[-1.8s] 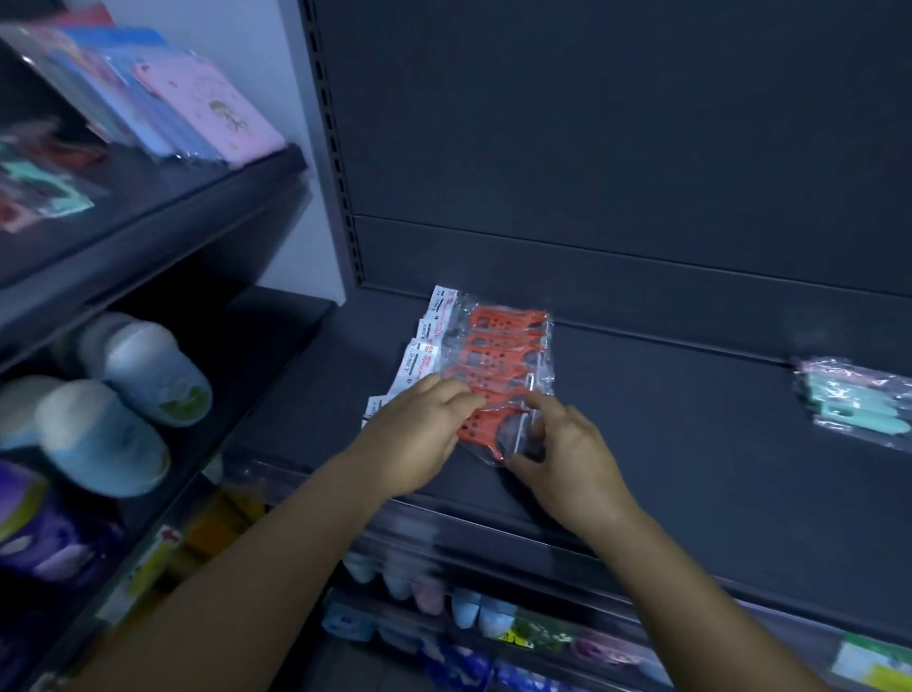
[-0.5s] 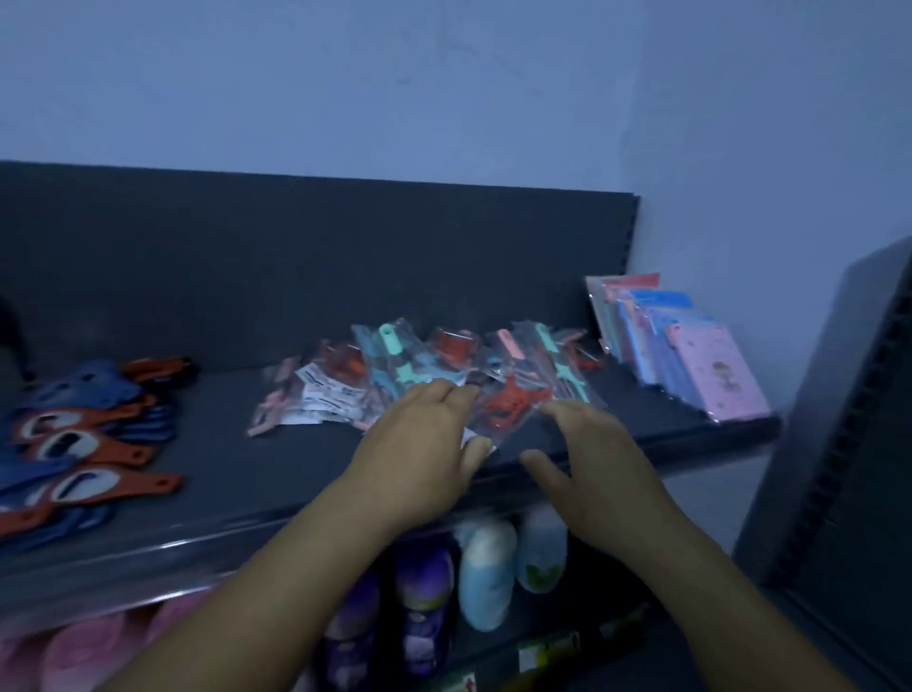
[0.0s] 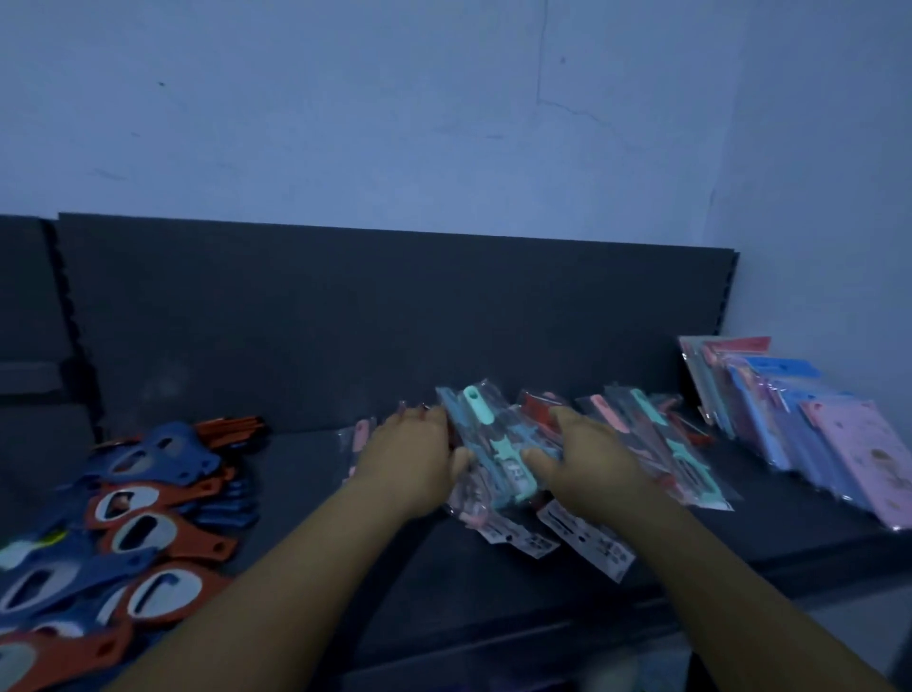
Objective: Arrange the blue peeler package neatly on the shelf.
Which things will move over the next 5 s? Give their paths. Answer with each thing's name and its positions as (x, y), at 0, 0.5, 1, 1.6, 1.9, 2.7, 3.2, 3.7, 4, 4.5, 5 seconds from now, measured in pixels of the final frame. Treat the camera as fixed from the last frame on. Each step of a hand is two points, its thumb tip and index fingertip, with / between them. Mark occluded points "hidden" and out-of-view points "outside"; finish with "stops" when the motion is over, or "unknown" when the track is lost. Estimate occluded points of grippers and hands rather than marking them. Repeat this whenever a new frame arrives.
bunch of green, blue and pink peeler packages: (493, 445) (483, 440) (483, 441) (481, 428) (491, 394) (791, 415) hidden hidden hidden hidden hidden
left hand: (470, 449)/(442, 424) (498, 445)/(447, 397) (491, 446)/(446, 395) (483, 434)/(457, 396) (488, 404)/(475, 361) (770, 436)/(785, 356) unknown
right hand: (523, 445)/(550, 410) (493, 447)/(526, 411) (491, 444)/(496, 411) (496, 425)/(493, 402) (504, 396)/(503, 377) (803, 436)/(823, 401) unknown

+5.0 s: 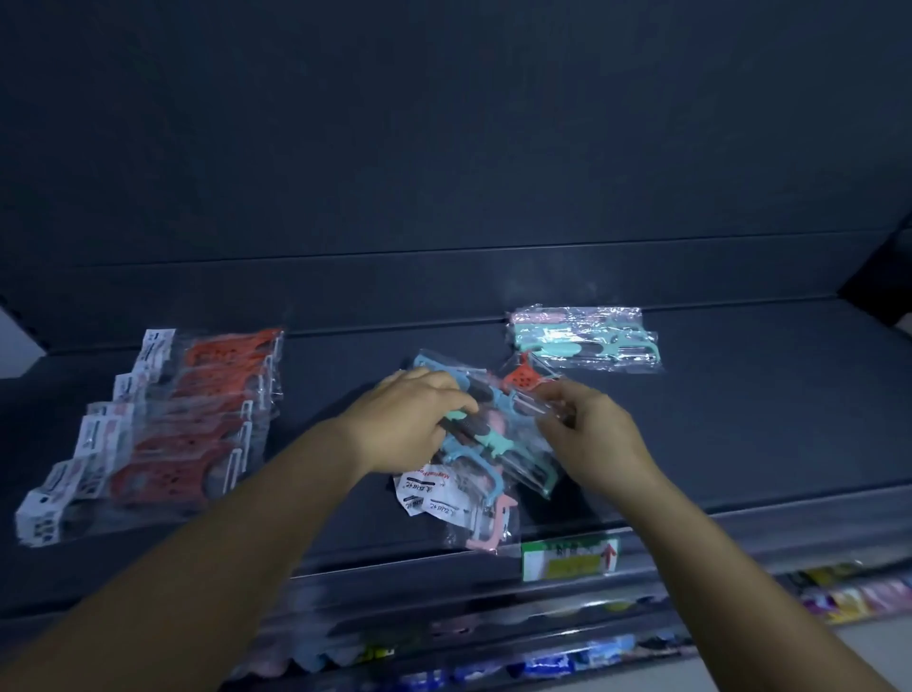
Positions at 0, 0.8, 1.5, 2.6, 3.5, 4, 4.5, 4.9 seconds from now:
blue peeler package: hidden hidden hidden (639, 402) (608, 388) (606, 366) (614, 361) (601, 367)
green peeler package: hidden hidden hidden hidden (598, 440) (598, 440) (598, 440) (621, 433)
left hand: (445, 419)/(480, 402) (438, 434)/(485, 395) (435, 439)/(449, 416) (623, 410)/(618, 388) (624, 419)/(594, 388) (581, 365)/(583, 349) (611, 377)/(602, 360) (641, 430)/(616, 409)
right hand: (541, 413)/(535, 393) (510, 452)/(518, 451) (514, 458)/(526, 412) (646, 413)/(627, 368) (636, 392)/(634, 383) (656, 379)/(661, 371) (661, 392)/(654, 379) (665, 397)/(655, 397)

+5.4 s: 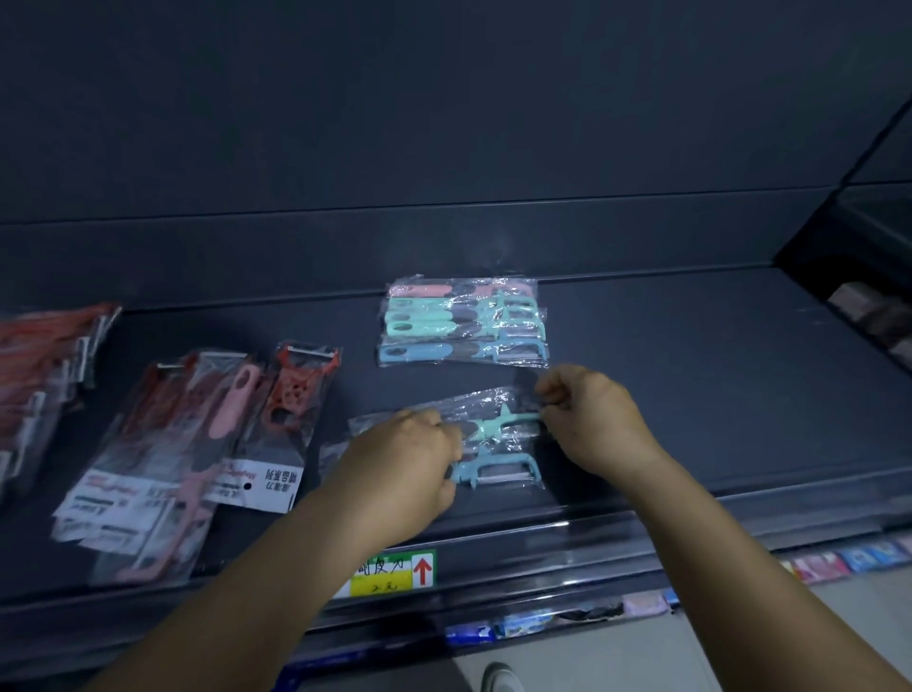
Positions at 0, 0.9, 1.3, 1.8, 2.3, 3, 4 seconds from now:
green peeler package: (463, 429) (459, 430) (470, 378) (468, 355) (470, 352) (473, 359) (473, 359)
blue peeler package: (467, 471) (461, 464) (468, 403) (469, 376) (475, 374) (477, 386) (477, 386)
orange peeler package: (285, 417) (285, 417) (285, 417) (285, 417) (285, 417) (285, 417) (273, 449)
orange peeler package: (157, 407) (157, 407) (157, 407) (157, 407) (157, 407) (157, 407) (159, 388)
left hand: (461, 463)/(468, 438) (455, 456)/(441, 410) (460, 404)/(451, 356) (460, 376)/(450, 315) (469, 375)/(454, 321) (465, 373)/(443, 311) (180, 429)/(174, 393)
right hand: (554, 406)/(536, 389) (508, 442)/(512, 411) (516, 387)/(526, 366) (503, 372)/(513, 316) (503, 368)/(510, 318) (481, 367)/(485, 312) (255, 427)/(259, 436)

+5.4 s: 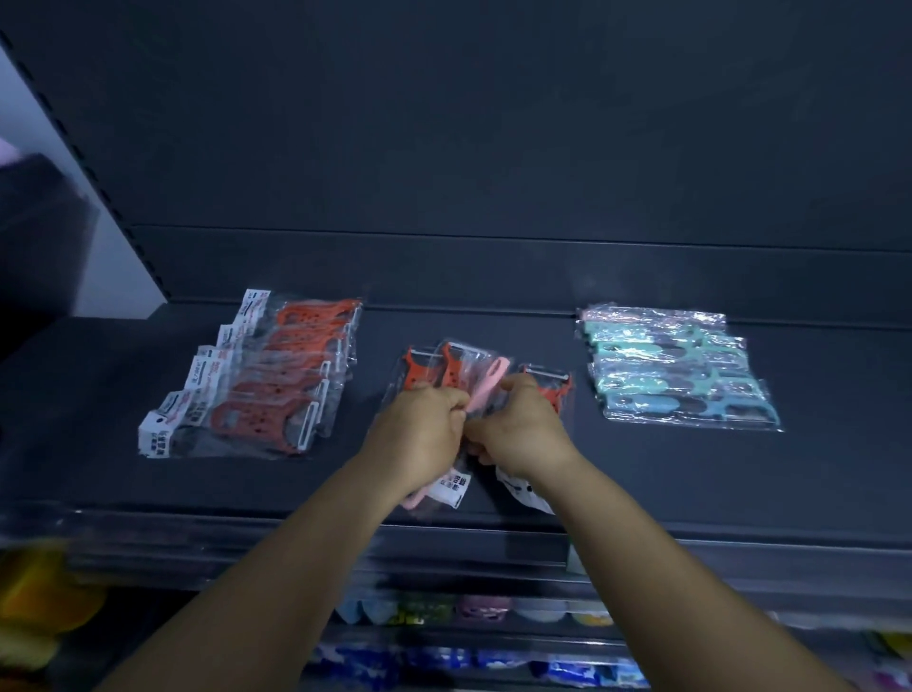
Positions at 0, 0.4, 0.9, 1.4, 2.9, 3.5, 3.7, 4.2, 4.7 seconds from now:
pink peeler package: (467, 414) (466, 409) (559, 404) (708, 421) (701, 429) stops
orange peeler package: (542, 428) (542, 428) (542, 428) (542, 428) (480, 428) (484, 430) (483, 431) (484, 451) (427, 440)
orange peeler package: (459, 368) (459, 368) (459, 368) (459, 368) (459, 379) (455, 378) (463, 392) (466, 396) (383, 383)
orange peeler package: (419, 374) (419, 374) (419, 374) (419, 374) (400, 355) (403, 351) (406, 359) (412, 367) (368, 380)
left hand: (457, 404)/(471, 397) (474, 393)/(488, 389) (529, 371)/(582, 340) (695, 409)/(688, 393) (451, 388)/(442, 367) (442, 395)/(427, 357) (450, 413)/(429, 376) (445, 417)/(437, 399) (346, 403)/(363, 389)
right hand: (460, 425)/(484, 394) (469, 392)/(472, 385) (557, 369)/(551, 377) (739, 417)/(721, 396) (506, 421)/(469, 404) (525, 417)/(512, 395) (517, 426)/(500, 374) (515, 455)/(507, 409) (463, 452)/(457, 398)

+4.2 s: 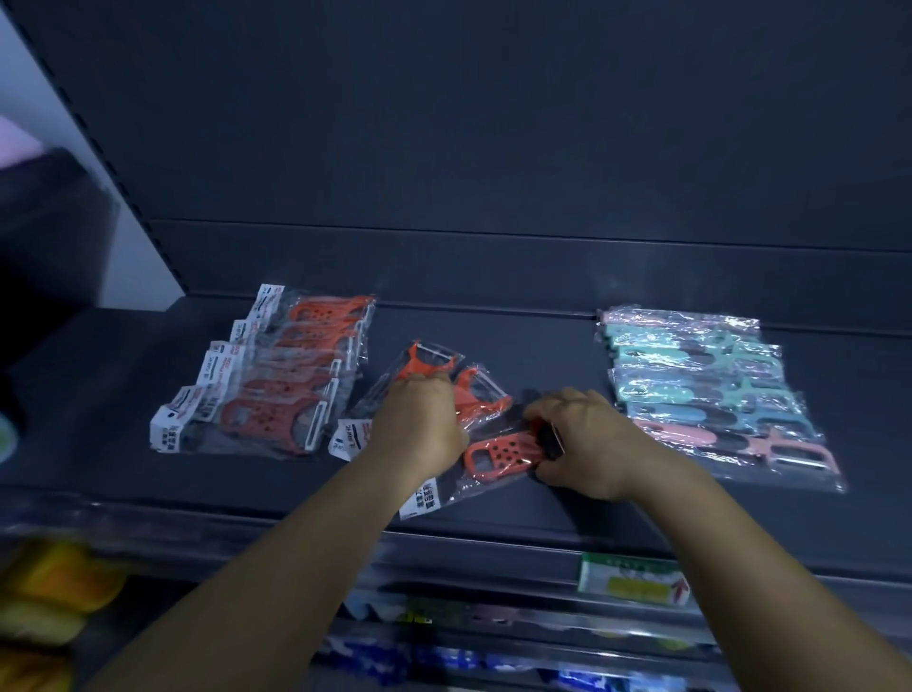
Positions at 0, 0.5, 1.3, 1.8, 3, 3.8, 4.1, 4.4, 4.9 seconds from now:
orange peeler package: (494, 459) (427, 450) (320, 490) (330, 439) (386, 387) (510, 310) (458, 307) stops
orange peeler package: (477, 399) (385, 387) (264, 427) (235, 459) (179, 467) (203, 437) stops
orange peeler package: (420, 371) (373, 384) (268, 414) (268, 414) (268, 414) (422, 303) (440, 282) (454, 289) hidden
left hand: (455, 422)/(447, 402) (353, 406)/(370, 392) (241, 438)/(267, 380) (220, 465)/(257, 410) (325, 428)/(343, 385) (395, 321)/(429, 297) (444, 307)/(454, 274) (449, 333)/(463, 296) (431, 331)/(450, 295)
right hand: (527, 465)/(520, 415) (471, 461)/(467, 404) (380, 496)/(382, 442) (390, 471)/(392, 436) (419, 421)/(456, 389) (548, 330)/(555, 292) (477, 334)/(480, 296) (468, 343)/(478, 301) (481, 331)/(483, 293)

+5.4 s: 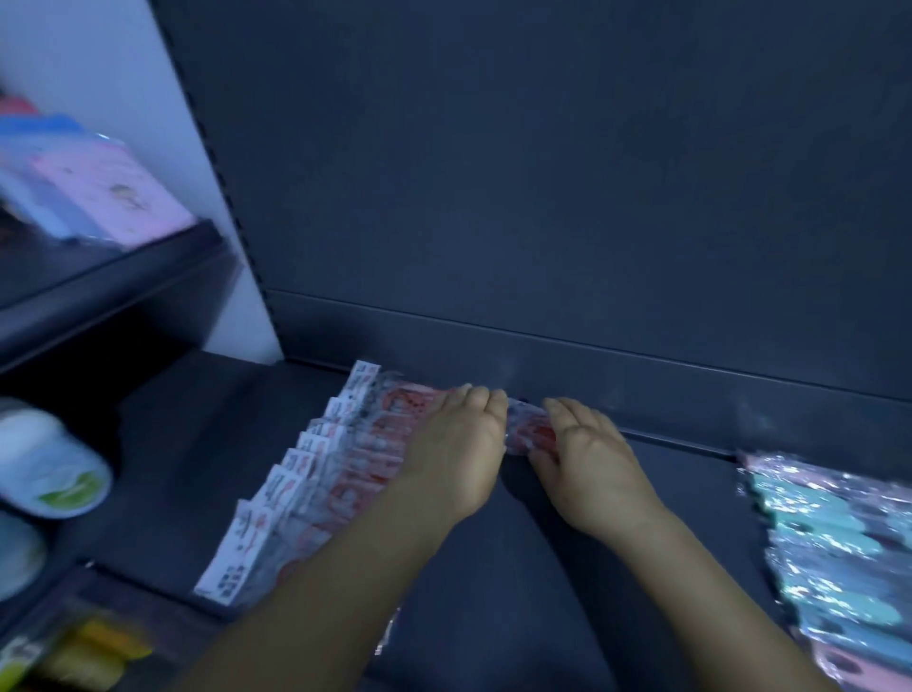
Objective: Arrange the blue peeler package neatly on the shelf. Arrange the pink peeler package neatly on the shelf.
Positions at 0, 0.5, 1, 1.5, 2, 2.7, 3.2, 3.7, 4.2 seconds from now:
orange peeler package: (524, 431) (406, 514) hidden hidden hidden hidden hidden hidden hidden
left hand: (496, 428)/(503, 369) (19, 433)/(16, 354) outside outside outside outside outside outside outside
right hand: (528, 439)/(544, 388) (59, 447)/(96, 364) outside outside outside outside outside outside outside

